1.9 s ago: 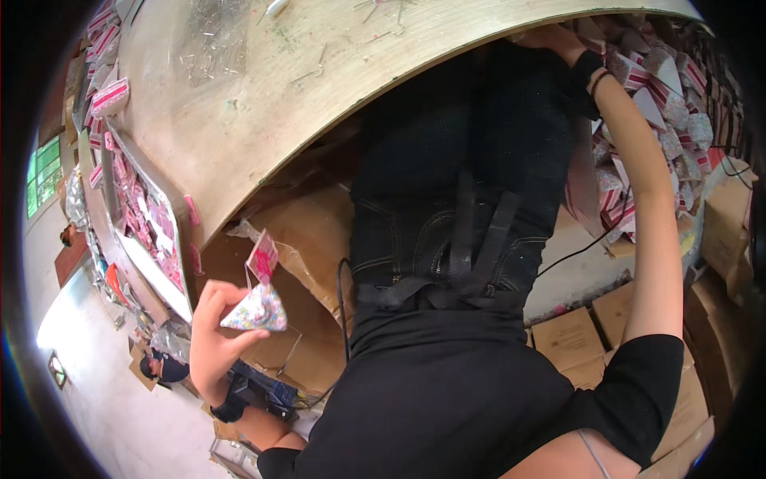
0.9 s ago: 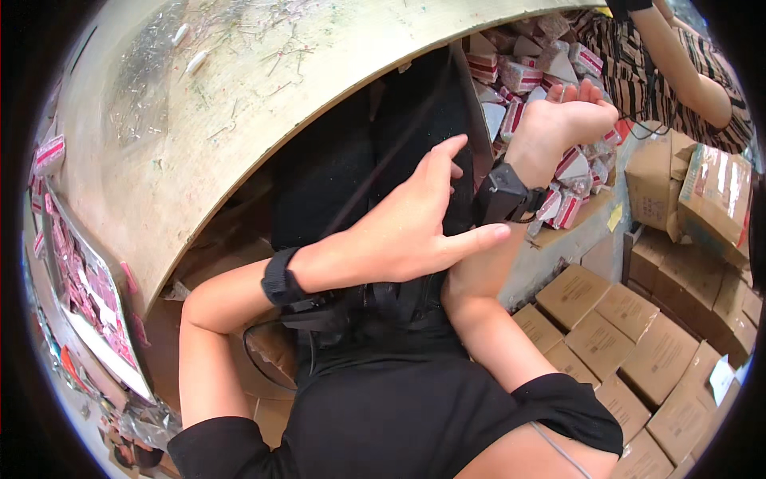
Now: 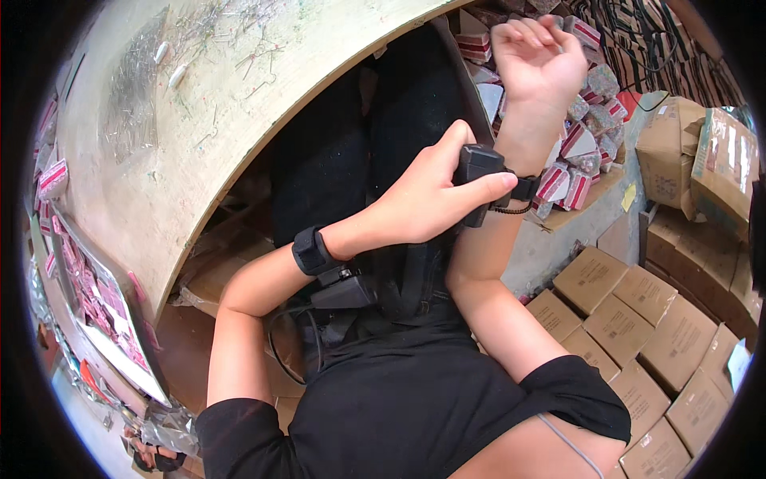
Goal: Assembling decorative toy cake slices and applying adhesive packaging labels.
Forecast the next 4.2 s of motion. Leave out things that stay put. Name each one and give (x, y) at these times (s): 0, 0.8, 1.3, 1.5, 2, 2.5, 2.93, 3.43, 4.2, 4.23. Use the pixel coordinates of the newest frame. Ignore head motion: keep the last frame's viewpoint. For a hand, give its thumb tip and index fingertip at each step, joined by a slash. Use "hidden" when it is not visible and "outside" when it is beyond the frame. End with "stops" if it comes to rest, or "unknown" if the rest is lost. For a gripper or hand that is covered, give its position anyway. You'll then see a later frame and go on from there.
left hand: (510, 184)/(477, 166) (433, 174)/(483, 163) (421, 165)/(473, 143) (429, 168)/(473, 142) (435, 182)/(476, 149) (436, 183)/(481, 156) (442, 183)/(489, 163) (509, 198)/(461, 75) (501, 225)/(487, 147) (498, 239)/(494, 151)
right hand: (557, 25)/(552, 22) (444, 29)/(435, 36) (379, 54)/(382, 64) (382, 59)/(384, 67) (393, 68)/(392, 73) (393, 65)/(395, 71) (403, 56)/(401, 64) (655, 17)/(644, 6) outside outside

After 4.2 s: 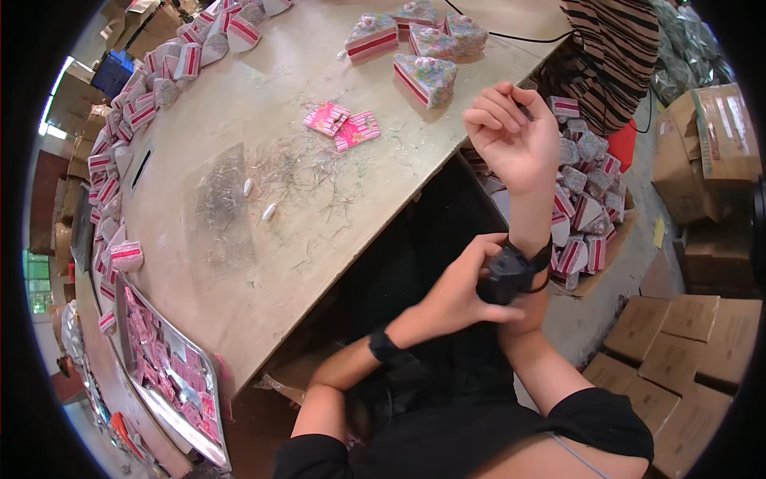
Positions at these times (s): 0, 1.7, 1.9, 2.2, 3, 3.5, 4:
pink packaging tag: (357, 129) (357, 129) (357, 129) (357, 129) (357, 129) (357, 129) (384, 140)

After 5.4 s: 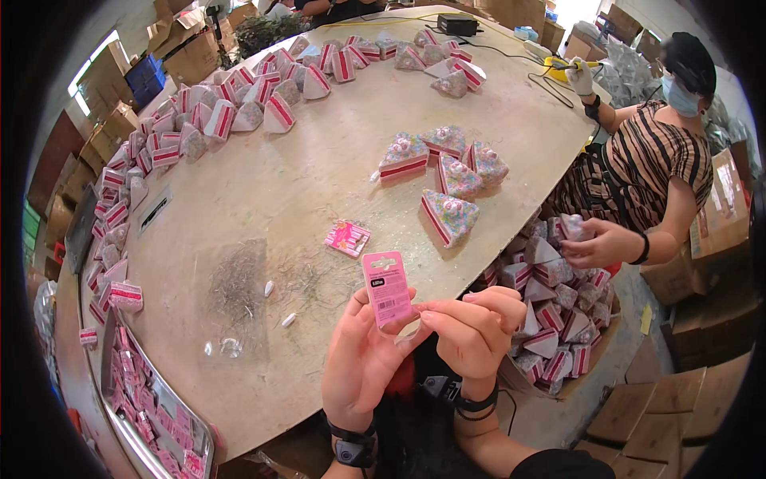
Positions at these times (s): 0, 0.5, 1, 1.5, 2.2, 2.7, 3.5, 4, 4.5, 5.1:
pink packaging tag: (388, 289) (384, 292) (416, 349) (422, 348) (432, 356) hidden hidden (472, 227) (416, 298) (425, 343)
toy cake slice with sprinkles and pink stripes: (449, 218) (449, 218) (449, 218) (449, 218) (449, 218) (449, 218) (449, 218) (440, 217) (392, 294) (389, 293)
left hand: (361, 307)/(382, 283) (364, 306)/(374, 298) (409, 334)/(393, 315) (398, 317)/(385, 319) (398, 330)/(380, 322) (393, 344)/(387, 335) (373, 319)/(365, 341) (385, 310)/(362, 296) (417, 304)/(372, 257) (408, 303)/(394, 271)
right hand: (429, 314)/(429, 312) (396, 344)/(405, 336) (409, 319)/(417, 308) (398, 310)/(393, 294) (403, 321)/(401, 315) (402, 339)/(401, 337) (382, 340)/(380, 329) (455, 223)/(464, 222) (425, 300)/(426, 298) (431, 310)/(435, 309)

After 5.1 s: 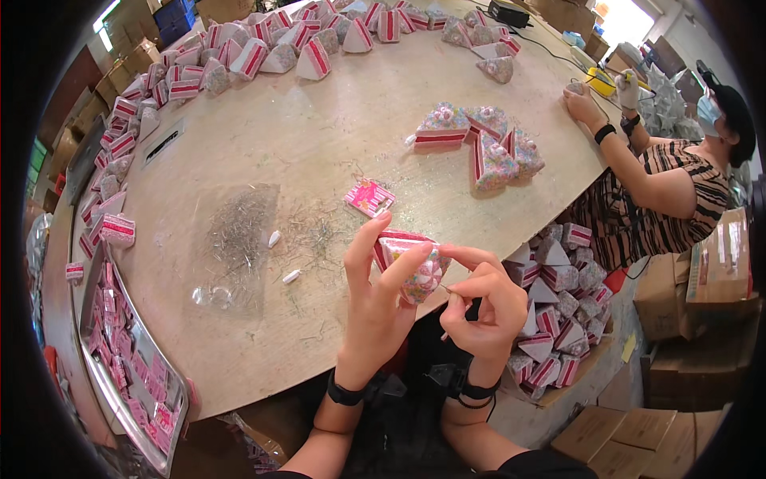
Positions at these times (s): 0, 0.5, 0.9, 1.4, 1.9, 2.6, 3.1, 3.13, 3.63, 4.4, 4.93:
pink packaging tag: (450, 328) (446, 326) (445, 322) (452, 323) (446, 328) (444, 318) (445, 321) (445, 321) (437, 316) (425, 309) (423, 317)
left hand: (424, 280)/(423, 243) (421, 280)/(438, 248) (418, 283)/(454, 254) (431, 286)/(464, 264) (432, 285)/(460, 259) (435, 290)/(443, 245) (433, 292)/(443, 246) (433, 292)/(442, 245) (422, 287)/(438, 244) (413, 285)/(419, 231) (413, 279)/(418, 234)
right hand: (449, 292)/(456, 292) (450, 295)/(455, 292) (452, 300)/(453, 296) (451, 299)/(452, 295) (450, 296)/(451, 294) (444, 291)/(447, 285) (443, 294)/(446, 284) (442, 293)/(446, 284) (429, 292)/(439, 284) (429, 292)/(425, 280) (419, 271)/(422, 274)

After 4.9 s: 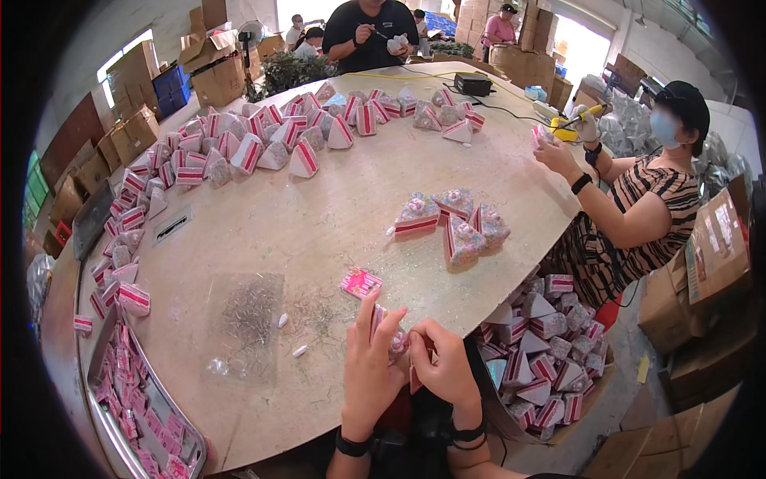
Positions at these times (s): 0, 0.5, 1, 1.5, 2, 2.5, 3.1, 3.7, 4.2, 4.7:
pink packaging tag: (415, 376) (415, 371) (416, 374) (423, 362) (418, 364) (422, 369) (427, 375) (398, 463) hidden hidden
toy cake slice with sprinkles and pink stripes: (390, 334) (382, 333) (382, 330) (395, 327) (393, 331) (390, 329) (395, 326) (381, 417) hidden hidden
left hand: (405, 347)/(403, 309) (398, 340)/(394, 306) (391, 345)/(396, 308) (405, 346)/(411, 306) (402, 341)/(398, 294) (405, 336)/(391, 285) (405, 341)/(401, 289) (404, 345)/(398, 315) stops
right hand: (408, 339)/(411, 341) (396, 336)/(403, 341) (405, 333)/(407, 339) (421, 319)/(424, 329) (417, 323)/(419, 333) (416, 325)/(422, 335) (414, 332)/(424, 348) (401, 447)/(390, 438) outside outside

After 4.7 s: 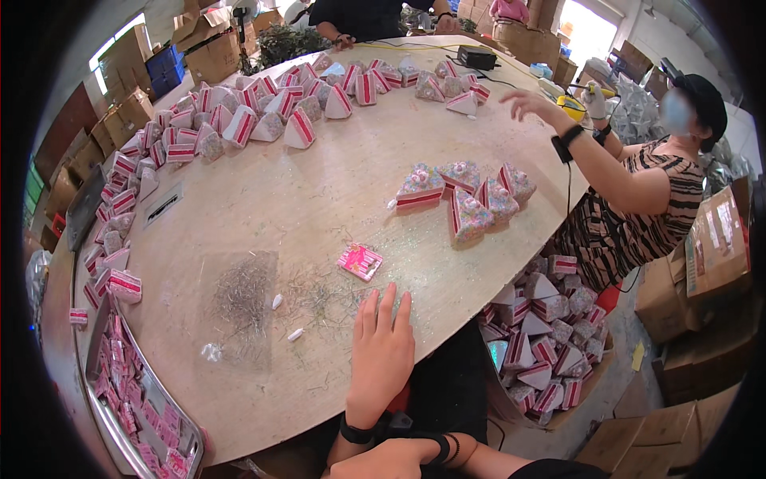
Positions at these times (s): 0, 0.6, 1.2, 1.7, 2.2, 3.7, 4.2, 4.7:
left hand: (405, 330)/(404, 296) (402, 329)/(402, 296) (409, 329)/(407, 295) (408, 328)/(410, 296) (419, 323)/(409, 288) (430, 317)/(419, 286) (421, 325)/(415, 291) (414, 335)/(413, 302)
right hand: outside outside (307, 457)/(299, 443) (302, 454)/(302, 450) (429, 454)/(428, 451) (418, 419)/(398, 402) (403, 438)/(385, 416) (404, 416)/(391, 407)

